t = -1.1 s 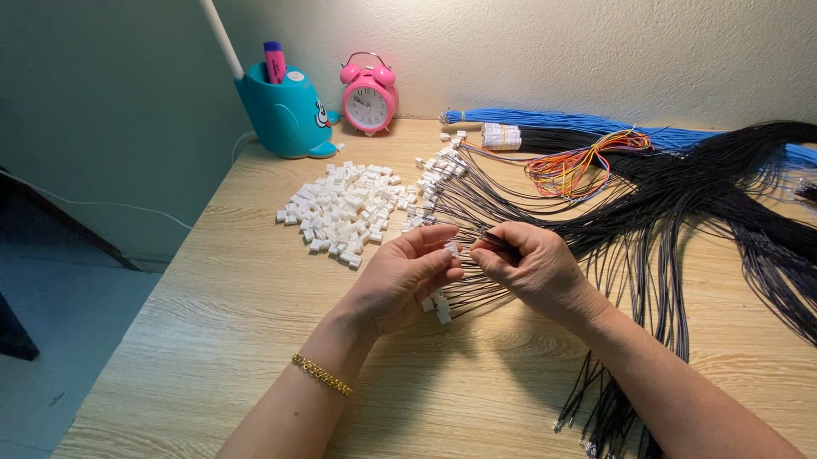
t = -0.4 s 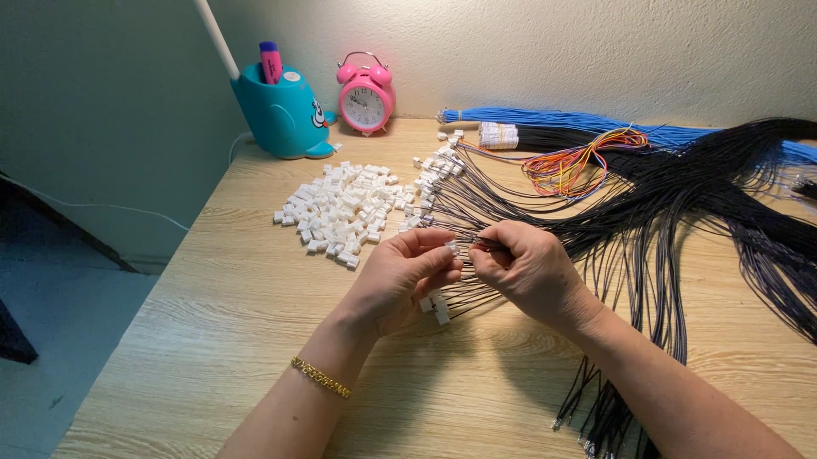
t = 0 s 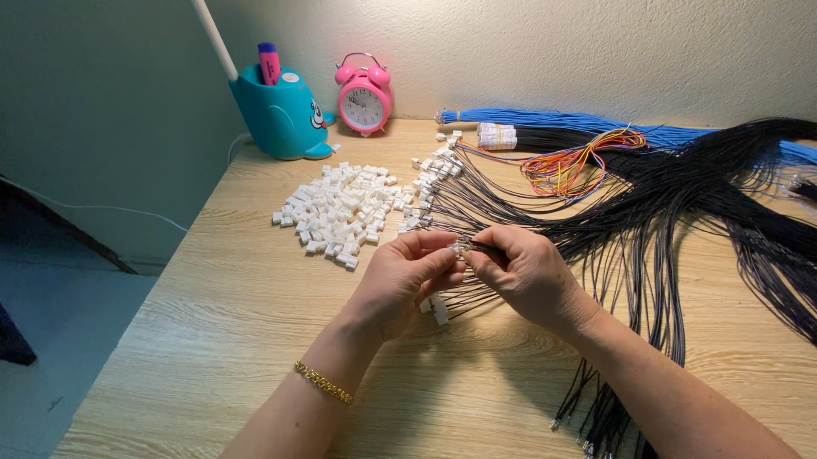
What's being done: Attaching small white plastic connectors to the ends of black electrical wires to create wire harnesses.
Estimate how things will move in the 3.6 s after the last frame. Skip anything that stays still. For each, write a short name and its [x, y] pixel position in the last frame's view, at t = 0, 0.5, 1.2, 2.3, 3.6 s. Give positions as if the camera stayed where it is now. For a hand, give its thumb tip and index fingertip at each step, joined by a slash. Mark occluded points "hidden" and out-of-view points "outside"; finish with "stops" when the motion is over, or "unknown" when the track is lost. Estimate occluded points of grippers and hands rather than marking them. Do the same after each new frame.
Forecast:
bunch of black wires: [490, 249] [489, 234] [498, 237] [502, 237] [495, 248]
left hand: [455, 252]/[457, 237] [451, 250]/[452, 237] [447, 245]/[448, 237] [437, 243]/[429, 237] [439, 229]/[450, 246]
right hand: [471, 257]/[469, 254] [475, 242]/[469, 255] [476, 236]/[473, 234] [476, 239]/[472, 240] [469, 256]/[471, 249]

